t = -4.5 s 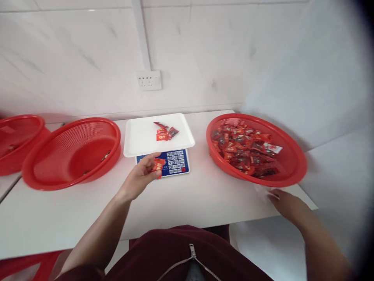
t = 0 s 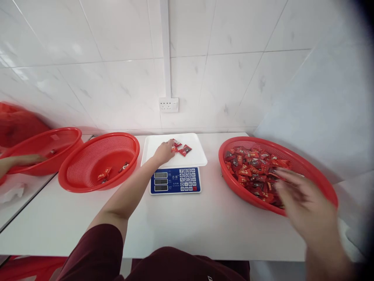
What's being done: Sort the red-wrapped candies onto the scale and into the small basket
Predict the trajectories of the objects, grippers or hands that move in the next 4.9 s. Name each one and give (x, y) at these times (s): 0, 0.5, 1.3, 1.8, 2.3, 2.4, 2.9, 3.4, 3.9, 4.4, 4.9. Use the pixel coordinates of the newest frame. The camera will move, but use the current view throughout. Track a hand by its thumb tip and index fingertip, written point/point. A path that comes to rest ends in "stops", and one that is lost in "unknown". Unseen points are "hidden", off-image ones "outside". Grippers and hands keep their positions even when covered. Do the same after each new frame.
red candy with yellow lettering: (174, 149) (123, 166) hidden hidden hidden hidden hidden hidden hidden hidden hidden
red and black wrapped candy: (185, 150) (183, 152) (138, 159) (138, 159) (138, 159) hidden hidden hidden hidden hidden hidden
long dark red wrapped candy: (176, 143) (176, 143) (173, 142) (134, 148) (109, 170) stops
left hand: (172, 152)/(174, 146) (132, 164)/(131, 163) (167, 205)/(167, 208) (164, 197)/(164, 201) unknown

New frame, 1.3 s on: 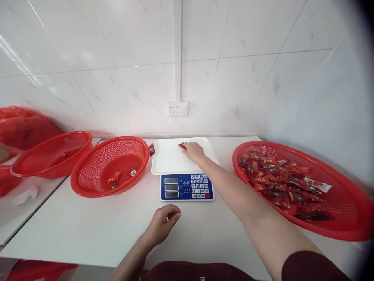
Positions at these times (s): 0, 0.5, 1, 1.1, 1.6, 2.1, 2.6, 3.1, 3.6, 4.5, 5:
long dark red wrapped candy: (183, 146) (144, 152) (119, 174) stops
red and black wrapped candy: hidden hidden hidden hidden hidden hidden hidden hidden (228, 146) (177, 151) (177, 151)
red and black wrapped candy: hidden hidden hidden hidden hidden hidden hidden hidden (230, 160) (196, 142) (205, 206)
left hand: (181, 213)/(180, 216) (177, 204)/(177, 208) unknown
right hand: (183, 150)/(182, 147) (157, 141)/(157, 131) (212, 215)/(203, 206) (224, 221)/(216, 212) (230, 225)/(222, 213) (259, 195)/(248, 182) (266, 195)/(259, 172) (282, 172)/(280, 162) (229, 154)/(228, 147) (190, 144)/(191, 141) (197, 211)/(192, 200)

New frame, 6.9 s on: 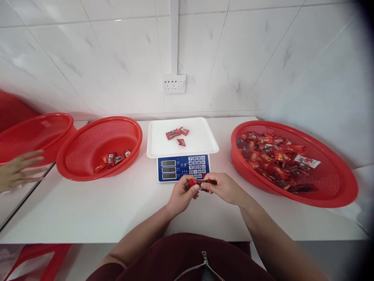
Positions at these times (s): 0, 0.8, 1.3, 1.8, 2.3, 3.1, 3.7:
red and black wrapped candy: (203, 183) (199, 140) stops
orange-red wrapped candy: hidden hidden hidden hidden (252, 159) (179, 151) (179, 150)
orange-red wrapped candy: hidden hidden hidden hidden (262, 156) (188, 143) (188, 143)
left hand: (199, 185)/(196, 183) (203, 189)/(202, 187) (208, 195)/(207, 195) (207, 194)/(206, 195) (205, 193)/(204, 194) (205, 195)/(206, 193) (203, 191)/(203, 192)
right hand: (200, 184)/(207, 192) (236, 155)/(230, 150) (274, 164)/(268, 156) (262, 168)/(256, 166) (259, 156)/(255, 160) (199, 146)/(191, 136) (183, 153)/(180, 158)

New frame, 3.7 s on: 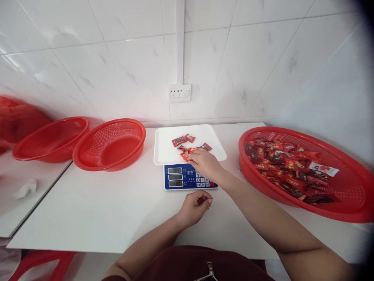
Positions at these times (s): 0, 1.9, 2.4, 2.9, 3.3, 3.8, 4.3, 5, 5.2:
left hand: (212, 201)/(212, 202) (215, 211)/(219, 211) (215, 213)/(219, 212) (215, 212)/(219, 212) (215, 211)/(219, 211) (215, 211)/(219, 212) (215, 211)/(219, 212) (215, 203)/(216, 203) (208, 198)/(208, 203)

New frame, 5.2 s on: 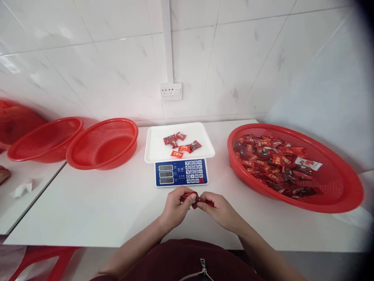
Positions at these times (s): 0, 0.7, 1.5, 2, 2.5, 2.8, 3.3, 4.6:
red and black wrapped candy: (195, 201) (177, 144) (174, 142) stops
orange-red wrapped candy: hidden hidden (205, 218) (199, 204) (200, 207) (190, 182) (160, 145) (160, 145)
left hand: (193, 194)/(194, 198) (174, 139)/(173, 143) (210, 229)/(211, 215) (199, 210)/(198, 207) (205, 212)/(195, 215) (186, 180)/(180, 192) (165, 158)/(165, 161) (185, 190)/(183, 192)
right hand: (196, 206)/(197, 209) (198, 218)/(198, 216) (202, 222)/(195, 188) (203, 213)/(193, 203) (202, 207)/(202, 219) (205, 205)/(200, 211) (200, 212)/(197, 214) (202, 192)/(201, 200)

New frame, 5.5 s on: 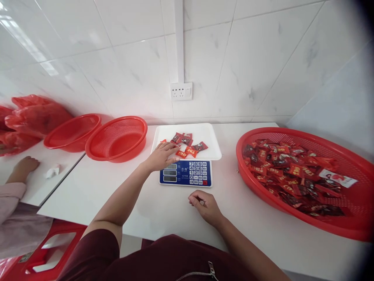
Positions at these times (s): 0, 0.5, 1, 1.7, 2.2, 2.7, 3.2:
red and black wrapped candy: hidden hidden hidden (173, 136) (162, 135) stops
orange-red wrapped candy: (182, 154) (182, 154) (182, 154) (182, 154) (183, 155) (173, 152) (165, 149)
orange-red wrapped candy: (192, 151) (192, 151) (192, 151) (192, 151) (193, 152) (180, 148) (172, 146)
red and black wrapped candy: (177, 140) (177, 140) (180, 137) (177, 141) (168, 139) stops
left hand: (179, 159)/(181, 149) (171, 151)/(171, 144) (188, 151)/(189, 143) (186, 150)/(187, 145) (189, 157)/(192, 152) (182, 149)/(183, 151) (204, 147)/(204, 142)

